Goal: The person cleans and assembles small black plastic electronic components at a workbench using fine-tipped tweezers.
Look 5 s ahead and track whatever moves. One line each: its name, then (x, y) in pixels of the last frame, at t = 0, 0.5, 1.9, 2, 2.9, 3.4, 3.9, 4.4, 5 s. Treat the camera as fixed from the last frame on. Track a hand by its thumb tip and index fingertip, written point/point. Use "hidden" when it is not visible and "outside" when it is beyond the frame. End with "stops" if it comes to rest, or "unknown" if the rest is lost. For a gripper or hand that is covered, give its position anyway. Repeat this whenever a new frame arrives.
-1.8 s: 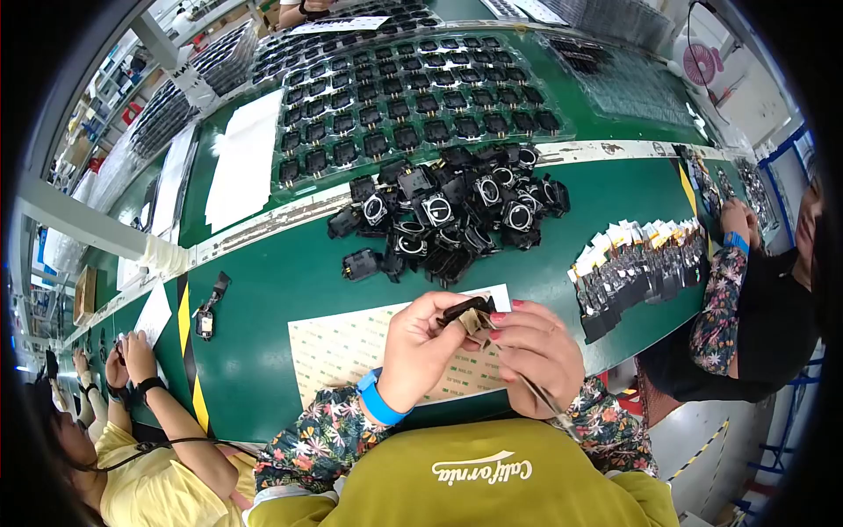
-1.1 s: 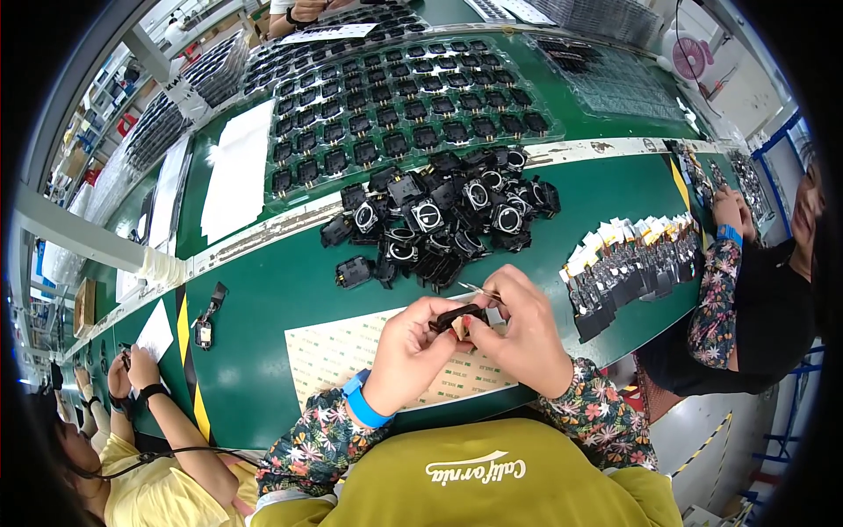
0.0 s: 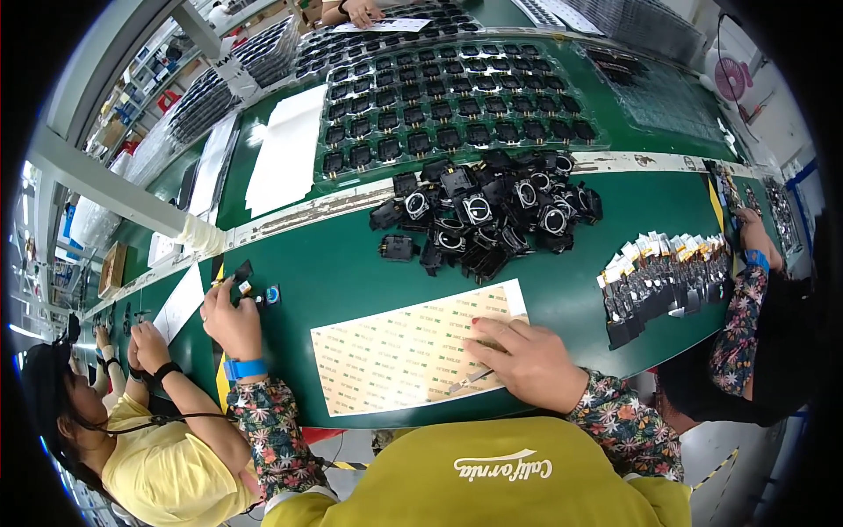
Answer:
metal tweezers: (472, 379) (607, 303) (478, 368) (478, 368) (591, 339) (569, 271) (546, 263) (585, 257) (563, 303)
black plastic housing with flex circuit: (246, 290) (242, 308) stops
black plastic housing: (396, 248) (380, 250) (481, 332) (481, 332) (485, 348) (504, 349) (503, 342) (496, 316) (489, 302)
flex circuit with small battery: hidden hidden (504, 322) (504, 322) (513, 352) (524, 373) (517, 370) (503, 350) (515, 320)
small tan adhesive pad: hidden hidden hidden hidden hidden hidden hidden (539, 295) (491, 314)
left hand: (237, 294)/(232, 280) (372, 249)/(376, 237) (472, 336)/(487, 327) (472, 335)/(487, 327) (482, 350)/(495, 340) (489, 353)/(500, 345) (487, 347)/(499, 338) (487, 327)/(491, 316) (481, 307)/(483, 303)
right hand: (499, 360)/(476, 346) (613, 306)/(622, 301) (519, 365)/(493, 336) (519, 366)/(493, 335) (553, 332)/(549, 302) (547, 287)/(545, 288) (529, 280)/(527, 284) (580, 251)/(570, 254) (549, 298)/(542, 289)

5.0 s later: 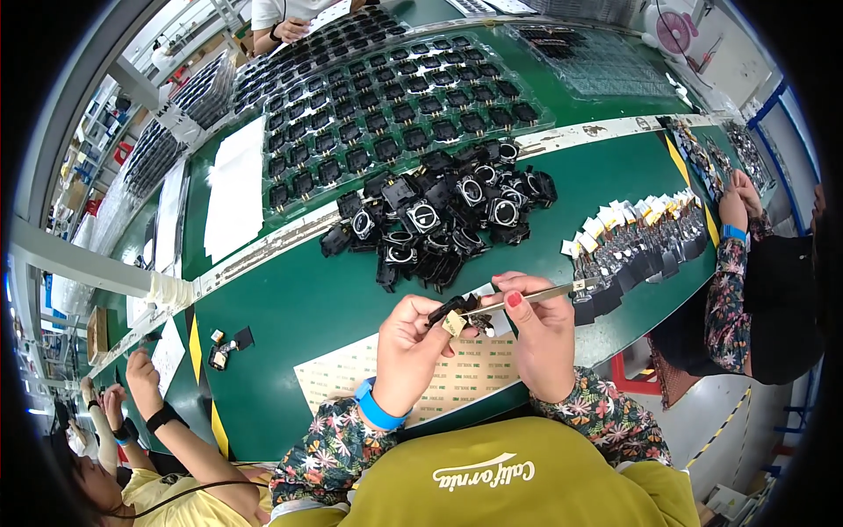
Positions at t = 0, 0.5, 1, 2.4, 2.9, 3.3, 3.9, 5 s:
metal tweezers: (527, 298) (539, 319) (537, 326) (548, 340) (462, 295) (460, 303) (432, 296) (447, 359)
black plastic housing: (449, 312) (451, 313) (451, 316) (446, 314) (449, 317) (448, 322) hidden (226, 352)
flex circuit with small battery: (482, 323) (482, 326) (479, 319) (476, 315) (481, 318) (481, 320) hidden (241, 340)
left hand: (445, 316)/(447, 311) (448, 319)/(450, 311) (446, 321)/(448, 314) (449, 316)/(447, 309) (449, 322)/(448, 311) (448, 328)/(452, 313) (445, 324)/(444, 309) (225, 359)/(217, 352)
right hand: (511, 296)/(503, 288) (499, 316)/(498, 302) (496, 322)/(497, 308) (497, 337)/(501, 316) (466, 316)/(470, 299) (468, 319)/(473, 303) (459, 320)/(468, 305) (469, 347)/(441, 340)

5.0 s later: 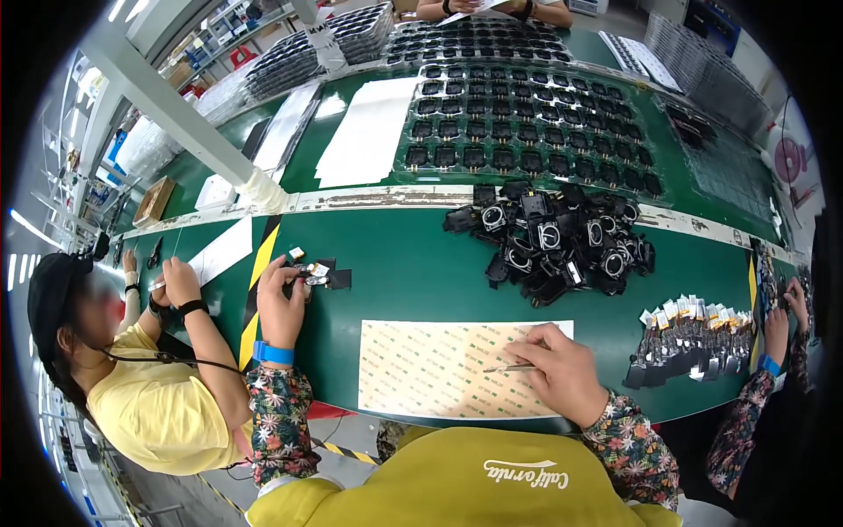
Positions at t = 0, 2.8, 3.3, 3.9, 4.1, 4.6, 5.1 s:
metal tweezers: (511, 369) (494, 366) (635, 343) (636, 342) (647, 336) (632, 308) (589, 322)
black plastic housing: (295, 274) (271, 259) (271, 259) (271, 259) hidden hidden hidden
black plastic housing: (498, 270) (498, 270) (498, 270) (492, 273) (486, 267) (513, 325) (511, 328)
flex circuit with small battery: hidden hidden hidden hidden hidden (582, 319) (550, 314)
right hand: (532, 367)/(515, 350) (520, 364)/(511, 344) (631, 348)/(637, 341) (641, 349)/(651, 353) (652, 343)/(657, 348) (597, 322)/(599, 314) (563, 331)/(561, 305)

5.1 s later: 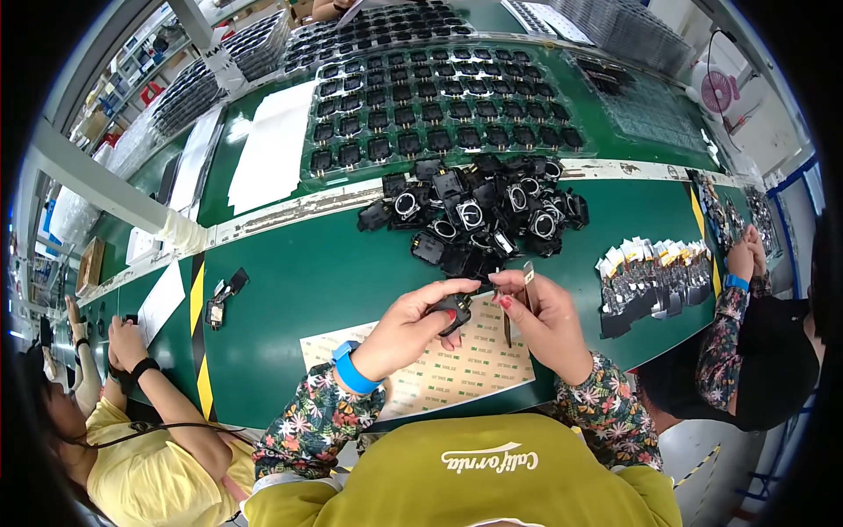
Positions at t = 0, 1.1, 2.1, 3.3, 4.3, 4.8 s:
metal tweezers: (529, 287) (474, 356) (467, 359) (463, 363) (546, 290) (544, 281)
black plastic housing: (449, 312) (464, 313) (465, 315) (459, 315) (471, 343) (473, 341)
flex circuit with small battery: (487, 289) (493, 309) (493, 318) (492, 321) (498, 368) (493, 365)
left hand: (456, 318)/(472, 289) (451, 321)/(469, 294) (451, 324)/(464, 305) (450, 319)/(450, 311) (470, 348)/(477, 336) (469, 347)/(476, 336)
right hand: (504, 303)/(496, 277) (506, 343)/(476, 318) (506, 351)/(479, 318) (502, 349)/(471, 322) (527, 303)/(521, 305) (530, 288)/(523, 294)

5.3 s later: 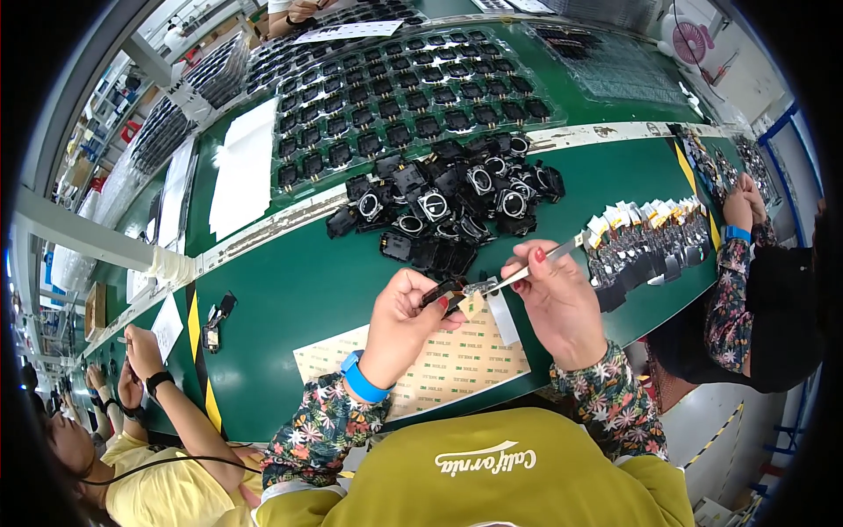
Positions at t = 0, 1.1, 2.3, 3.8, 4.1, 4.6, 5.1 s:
metal tweezers: (533, 266) (513, 318) hidden (504, 331) (583, 264) (608, 234) (478, 348)
black plastic housing: (441, 294) (448, 300) (434, 300) (199, 332) stops
black plastic housing: (396, 246) (396, 246) (396, 246) hidden (394, 267) (458, 332) (456, 324)
flex circuit with small battery: hidden hidden hidden hidden hidden (579, 258) (548, 281)
small tan adhesive pad: (473, 302) (455, 310) hidden hidden hidden hidden hidden
left hand: (442, 300)/(438, 290) (447, 310)/(442, 297) (458, 295)/(448, 291) (387, 245)/(401, 228) (394, 269)/(400, 259) (450, 335)/(465, 319) (448, 336)/(462, 309)
right hand: (538, 250)/(519, 251) (483, 314)/(484, 298) (475, 291)/(473, 277) (520, 313)/(515, 300) (598, 271)/(605, 267) (578, 250)/(580, 249) (501, 325)/(475, 306)

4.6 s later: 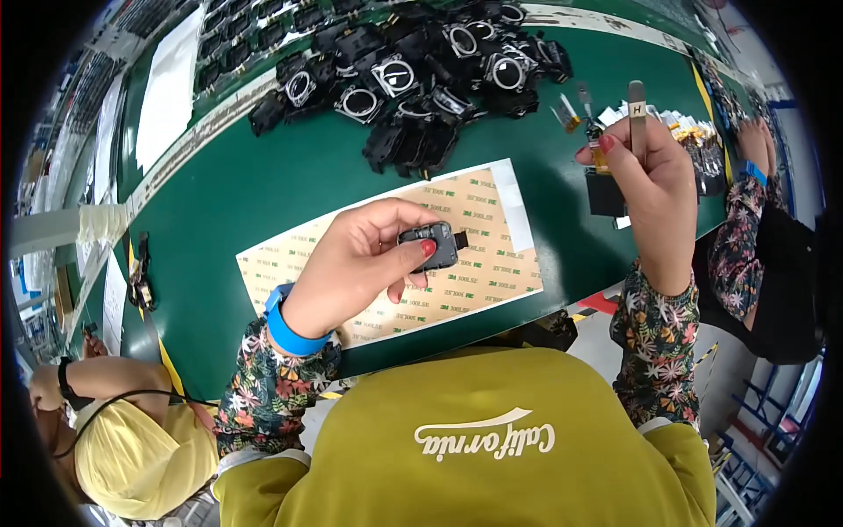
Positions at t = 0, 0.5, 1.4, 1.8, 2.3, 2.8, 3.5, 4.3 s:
metal tweezers: (637, 132) (458, 272) (443, 296) (431, 301) (585, 186) (551, 182) (587, 151) (564, 192)
black plastic housing: (429, 246) (426, 236) (431, 239) (420, 243) (416, 251) (448, 264) (452, 241) (453, 231)
flex circuit with small battery: (597, 155) (555, 182) (471, 236) (461, 241) (467, 261) (495, 293) (488, 283) (503, 240)
small tan adhesive pad: hidden hidden hidden hidden (524, 254) (524, 254) (545, 204) (459, 248)
left hand: (419, 252)/(439, 229) (416, 254)/(434, 215) (420, 263)/(435, 229) (416, 252)/(427, 233) (412, 255)/(421, 242) (440, 270)/(455, 258) (448, 247)/(454, 237) (443, 243)/(456, 218)
right hand: (595, 145)/(598, 145) (491, 239)/(454, 212) (493, 274)/(452, 239) (484, 279)/(444, 245) (556, 218)/(537, 202) (530, 200)/(518, 196) (588, 131)/(573, 141) (537, 189)/(523, 185)

